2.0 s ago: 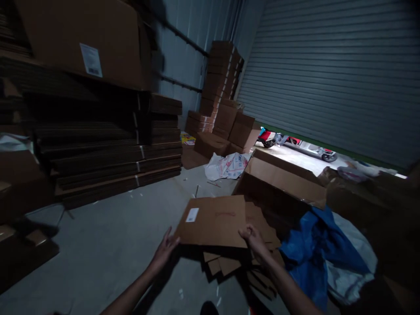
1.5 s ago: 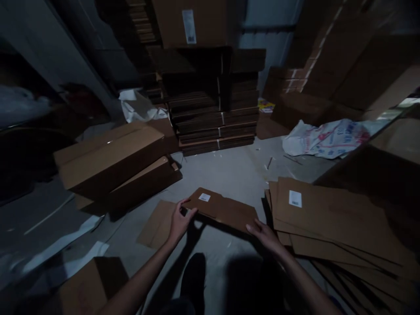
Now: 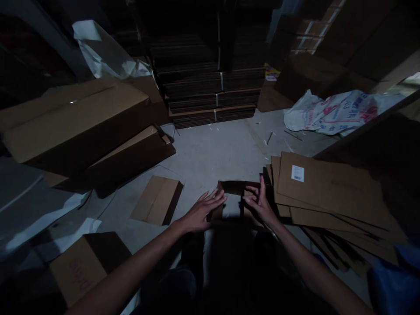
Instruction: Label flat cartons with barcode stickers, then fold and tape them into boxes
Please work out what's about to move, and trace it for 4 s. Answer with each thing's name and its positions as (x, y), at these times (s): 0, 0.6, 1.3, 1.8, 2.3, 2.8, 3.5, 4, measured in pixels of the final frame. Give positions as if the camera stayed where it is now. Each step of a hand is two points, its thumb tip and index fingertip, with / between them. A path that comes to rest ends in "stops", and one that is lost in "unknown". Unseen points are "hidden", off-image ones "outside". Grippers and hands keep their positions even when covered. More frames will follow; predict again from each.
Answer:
small brown carton with barcode sticker: (234, 205) (235, 207) (246, 203) (242, 202) (232, 202) (230, 202) (227, 202) hidden
orange and blue tape dispenser: (342, 297) (342, 297) (342, 297) (324, 275) (249, 209) (240, 216) (235, 209) (234, 205)
left hand: (222, 228)/(229, 200) (221, 215)/(212, 191) (238, 215)/(241, 194) (229, 218)/(235, 197) (226, 221)/(233, 199) unknown
right hand: (246, 200)/(261, 180) (252, 212)/(250, 206) (328, 255)/(321, 248) (328, 279)/(333, 280) (256, 222)/(258, 203) (253, 226)/(249, 208) (248, 220)/(244, 201) (247, 216)/(241, 198)

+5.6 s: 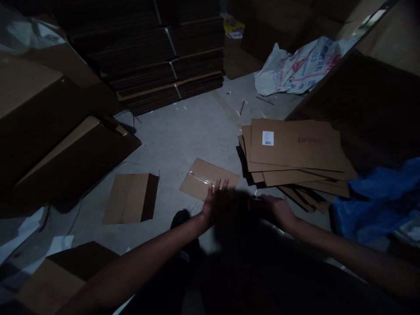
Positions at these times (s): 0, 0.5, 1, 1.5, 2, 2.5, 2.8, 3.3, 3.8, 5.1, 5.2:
small brown carton with barcode sticker: (210, 184) (209, 183) (200, 162) (189, 115) stops
small brown carton with barcode sticker: (297, 145) (297, 145) (297, 145) (297, 145) (297, 138) (191, 189) (186, 188) (190, 188) (190, 191) (196, 191) (196, 193)
orange and blue tape dispenser: (255, 207) (258, 210) (264, 218) stops
left hand: (232, 202)/(236, 189) (218, 187)/(213, 170) (166, 166)/(167, 155) (169, 180)/(163, 170) (183, 183)/(183, 173) unknown

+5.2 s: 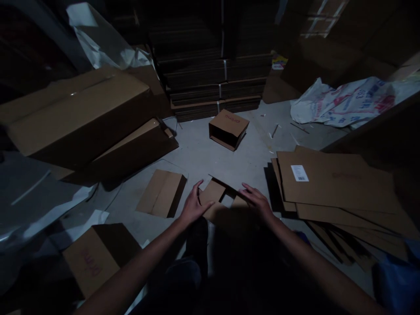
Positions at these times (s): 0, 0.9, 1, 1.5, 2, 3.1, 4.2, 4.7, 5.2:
small brown carton with barcode sticker: (227, 201) (235, 219) (235, 215) (233, 207) (231, 204) (234, 206) (236, 207) (233, 205) (233, 202)
orange and blue tape dispenser: (307, 249) (305, 255) (304, 254) (267, 214) (245, 221) (223, 216) (298, 237) (328, 247) (326, 269)
left hand: (213, 202)/(204, 181) (223, 233)/(233, 209) (222, 228)/(233, 207) (225, 223)/(236, 206) (233, 204)/(239, 212) (216, 191)/(216, 193) (259, 234)/(262, 218) (274, 251)/(270, 213) (214, 189)/(214, 194)
right hand: (247, 200)/(240, 191) (308, 259)/(311, 264) (309, 257)/(316, 263) (266, 226)/(270, 209) (260, 230)/(259, 214) (247, 228)/(239, 209) (297, 259)/(286, 239) (325, 261)/(320, 248) unknown

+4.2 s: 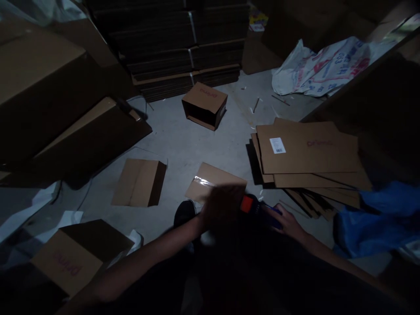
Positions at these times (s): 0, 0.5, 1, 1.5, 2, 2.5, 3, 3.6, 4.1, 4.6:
small brown carton with barcode sticker: (215, 188) (213, 187) (215, 184) (171, 89) stops
small brown carton with barcode sticker: (307, 149) (307, 149) (307, 149) (307, 149) (301, 152) (183, 185) (205, 173) (203, 175) (202, 174) (210, 171)
orange and blue tape dispenser: (259, 213) (285, 219) (278, 244) stops
left hand: (238, 210)/(241, 195) (252, 222)/(248, 190) (192, 174)/(193, 178) (148, 147)/(128, 132) (180, 168)/(183, 165) (190, 178)/(192, 167) (203, 176)/(201, 170) (180, 170)/(171, 150) (191, 192)/(195, 184) (205, 192)/(209, 175)
right hand: (273, 224)/(263, 210) (296, 222)/(293, 212) unknown

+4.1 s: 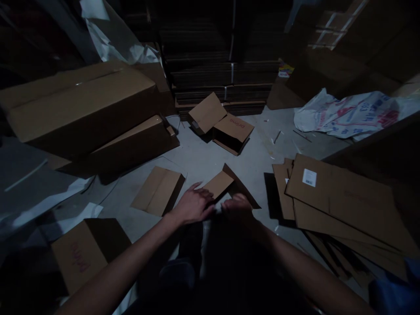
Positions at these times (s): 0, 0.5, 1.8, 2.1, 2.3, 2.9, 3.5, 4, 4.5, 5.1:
small brown carton with barcode sticker: (226, 194) (234, 193) (236, 195) (236, 197) (236, 197) (231, 195) (223, 193) (225, 194) stops
orange and blue tape dispenser: (330, 286) (330, 286) (330, 286) (319, 266) (314, 257) (247, 209) (230, 205) (223, 208) (219, 199) (219, 202)
left hand: (212, 210)/(216, 203) (224, 213)/(230, 197) (225, 206)/(232, 189) (222, 209)/(232, 193) (222, 209)/(232, 194) (225, 198)/(230, 194) (225, 206)/(230, 198) (230, 189)/(226, 196) (207, 179)/(205, 184) (216, 180)/(217, 191)
right hand: (224, 208)/(226, 214) (247, 201)/(261, 183) (301, 256)/(305, 243) unknown

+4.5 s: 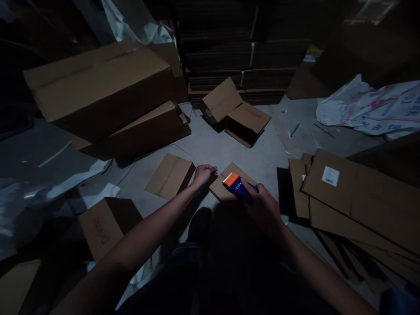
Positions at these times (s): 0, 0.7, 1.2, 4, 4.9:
small brown carton with barcode sticker: (221, 101) (221, 101) (221, 101) (221, 101) (240, 109)
small brown carton with barcode sticker: (235, 186) (237, 187) (241, 191) (215, 154) (219, 153)
orange and blue tape dispenser: (240, 188) (239, 191) (285, 232) hidden hidden
left hand: (218, 168)/(216, 173) (227, 169)/(227, 181) (226, 170)/(224, 178) (196, 127)/(189, 123) (249, 119)/(251, 118)
right hand: (247, 200)/(243, 180) (250, 203)/(242, 181) (298, 247)/(292, 223) (263, 128)/(263, 125) unknown

